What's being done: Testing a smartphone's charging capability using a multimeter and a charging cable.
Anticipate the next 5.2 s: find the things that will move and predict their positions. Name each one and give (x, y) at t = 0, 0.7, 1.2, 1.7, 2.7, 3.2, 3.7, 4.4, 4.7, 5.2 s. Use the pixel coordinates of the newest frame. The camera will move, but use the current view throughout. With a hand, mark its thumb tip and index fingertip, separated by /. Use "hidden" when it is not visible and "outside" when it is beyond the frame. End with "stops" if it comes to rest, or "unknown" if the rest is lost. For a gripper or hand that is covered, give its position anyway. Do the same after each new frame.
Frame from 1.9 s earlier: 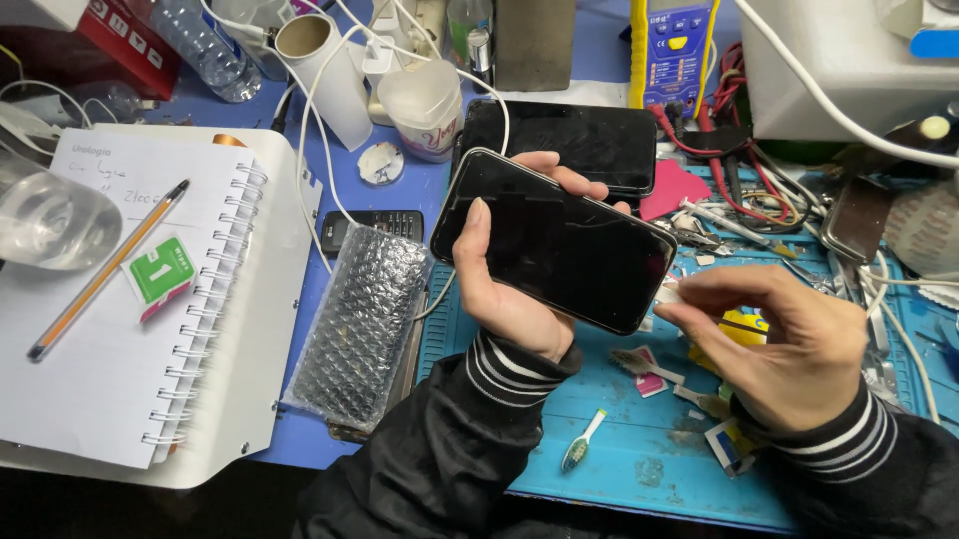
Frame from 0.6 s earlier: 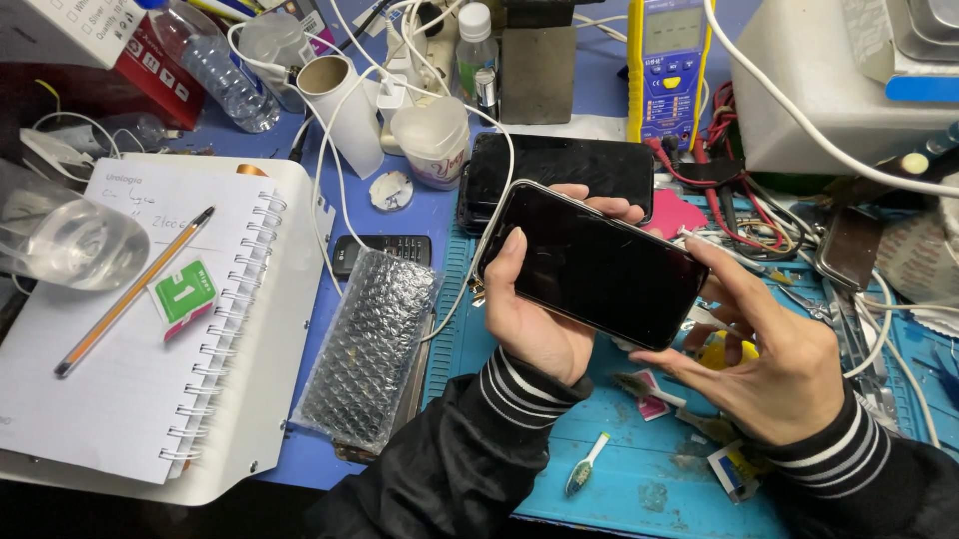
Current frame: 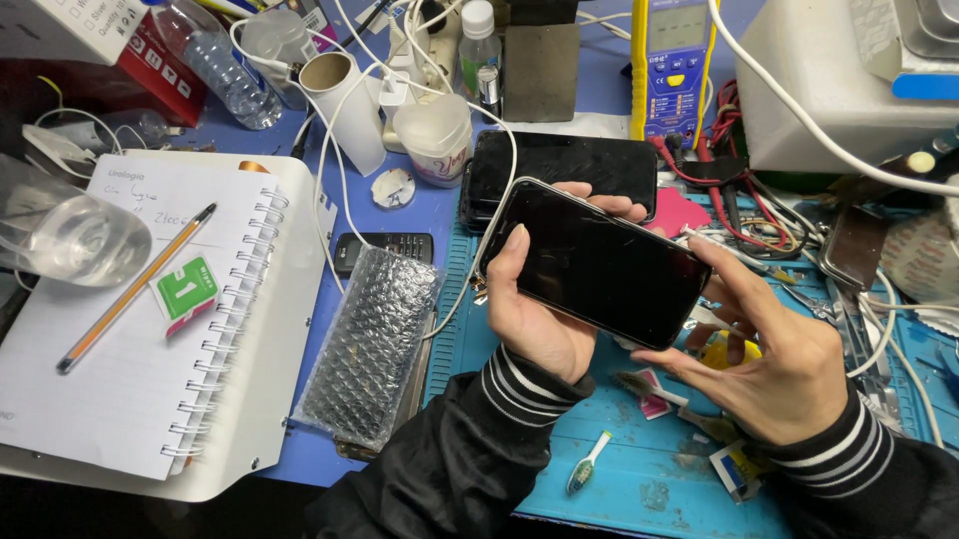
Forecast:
black smartphone with silver edge: (596, 264) (597, 263) (597, 264) (596, 263) (556, 261) (553, 268) (560, 264) (590, 264) stops
white charging cable: (704, 316) (704, 316) (704, 316) (704, 316) (658, 308) (654, 323) (664, 325) (691, 321) stops
left hand: (521, 234)/(583, 187) (523, 235)/(585, 188) (523, 234)/(584, 188) (523, 236)/(585, 189) (467, 229)/(534, 185) (480, 237)/(556, 198) (472, 231)/(563, 196) (513, 234)/(593, 194) (507, 231)/(592, 192) (506, 229)/(591, 190)
right hand: (649, 363)/(698, 239) (649, 363)/(698, 239) (649, 363)/(698, 240) (649, 363)/(698, 239) (670, 335)/(676, 303) (662, 343)/(668, 329) (643, 359)/(670, 295) (649, 360)/(686, 243) stops

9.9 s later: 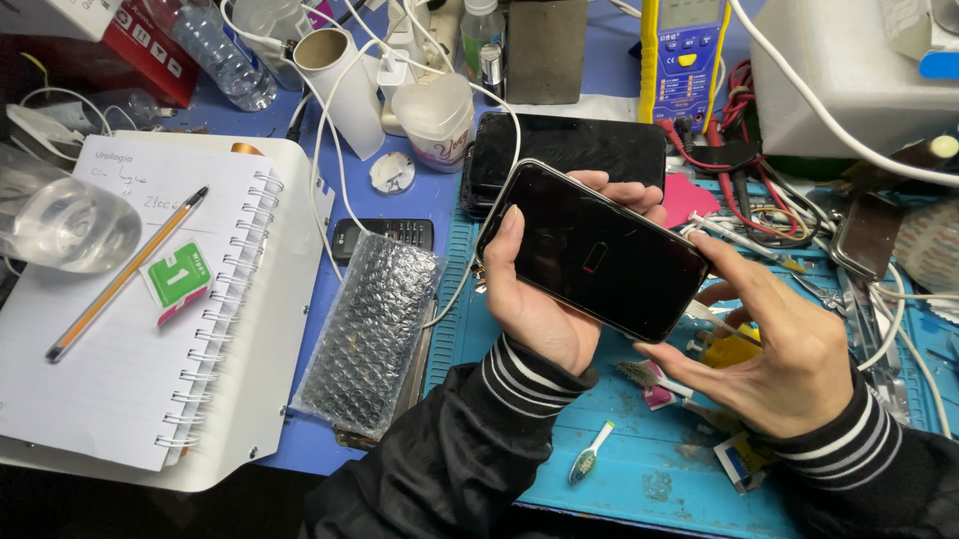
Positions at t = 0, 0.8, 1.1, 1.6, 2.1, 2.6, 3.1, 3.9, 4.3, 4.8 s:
black smartphone with silver edge: (593, 252) (594, 251) (595, 252) (597, 248) (593, 250) (562, 250) (555, 255) (559, 254) (570, 256) (580, 261)
white charging cable: (698, 310) (698, 310) (698, 310) (698, 310) (698, 310) (674, 303) (663, 310) (668, 306) (674, 315) (682, 325)
left hand: (518, 213)/(598, 174) (519, 213)/(587, 170) (520, 213)/(586, 171) (511, 212)/(600, 169) (507, 215)/(594, 173) (478, 212)/(554, 180) (475, 224)/(549, 184) (475, 222)/(551, 184) (486, 220)/(564, 186) (493, 218)/(572, 188)
right hand: (653, 350)/(697, 232) (655, 353)/(697, 233) (657, 355)/(696, 232) (655, 344)/(754, 216) (655, 353)/(704, 235) (688, 322)/(690, 304) (678, 330)/(683, 312) (680, 323)/(687, 300) (669, 331)/(680, 302) (672, 345)/(684, 323)

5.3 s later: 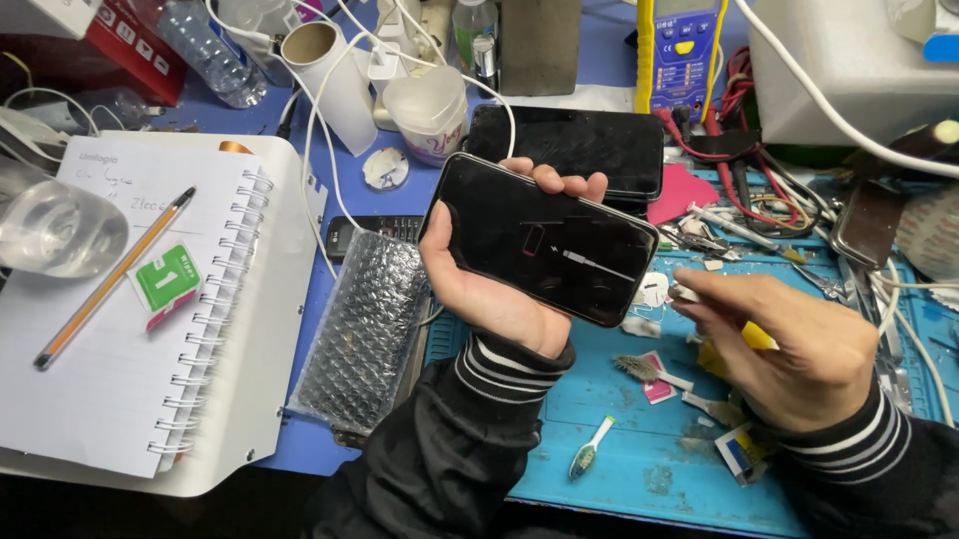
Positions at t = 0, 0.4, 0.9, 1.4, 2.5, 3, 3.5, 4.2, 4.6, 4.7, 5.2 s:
white charging cable: (683, 293) (669, 302) (672, 300) (671, 303) (697, 303) (700, 306) (697, 300) (693, 297) (691, 291) (683, 287) (665, 297)
left hand: (444, 205)/(519, 164) (449, 206)/(529, 167) stops
right hand: (687, 310)/(689, 270) (674, 321)/(689, 298) (676, 317)/(692, 295) (675, 319)/(688, 290) (704, 307)/(700, 301) (718, 292)/(707, 289) (708, 305)/(703, 294) (711, 296)/(703, 286) (705, 294)/(695, 273) (693, 295)/(687, 269) (674, 314)/(670, 278)

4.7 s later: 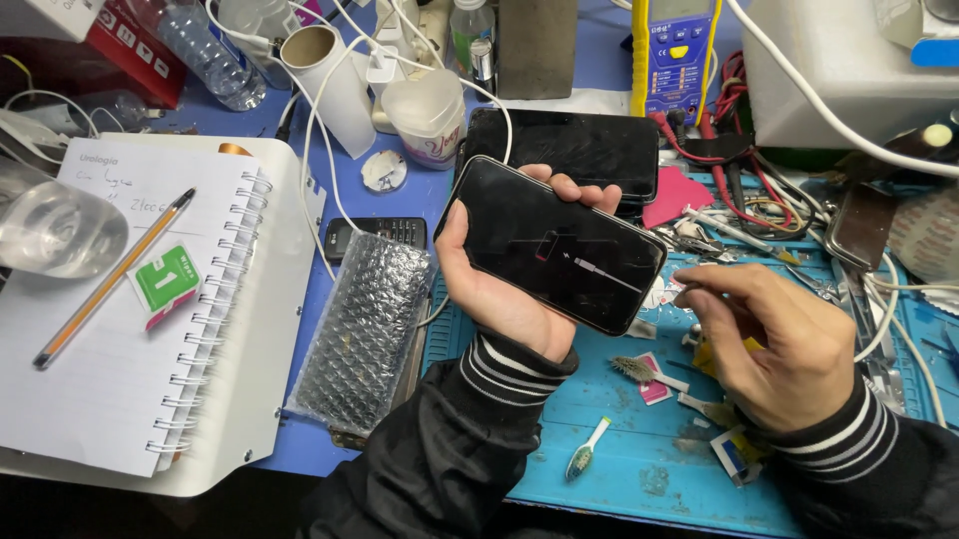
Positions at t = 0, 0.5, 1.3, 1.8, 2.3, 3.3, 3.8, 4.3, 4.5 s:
white charging cable: (683, 290) (666, 300) (665, 304) (665, 300) (653, 315) (663, 307) stops
left hand: (459, 204)/(539, 169) (456, 204)/(537, 170) (457, 204)/(536, 172) (470, 210)/(552, 171) (481, 220)/(554, 177) stops
right hand: (694, 298)/(688, 272) (675, 318)/(670, 282) (681, 316)/(671, 289) (676, 316)/(673, 288) (663, 325)/(655, 297) (666, 319)/(669, 293) stops

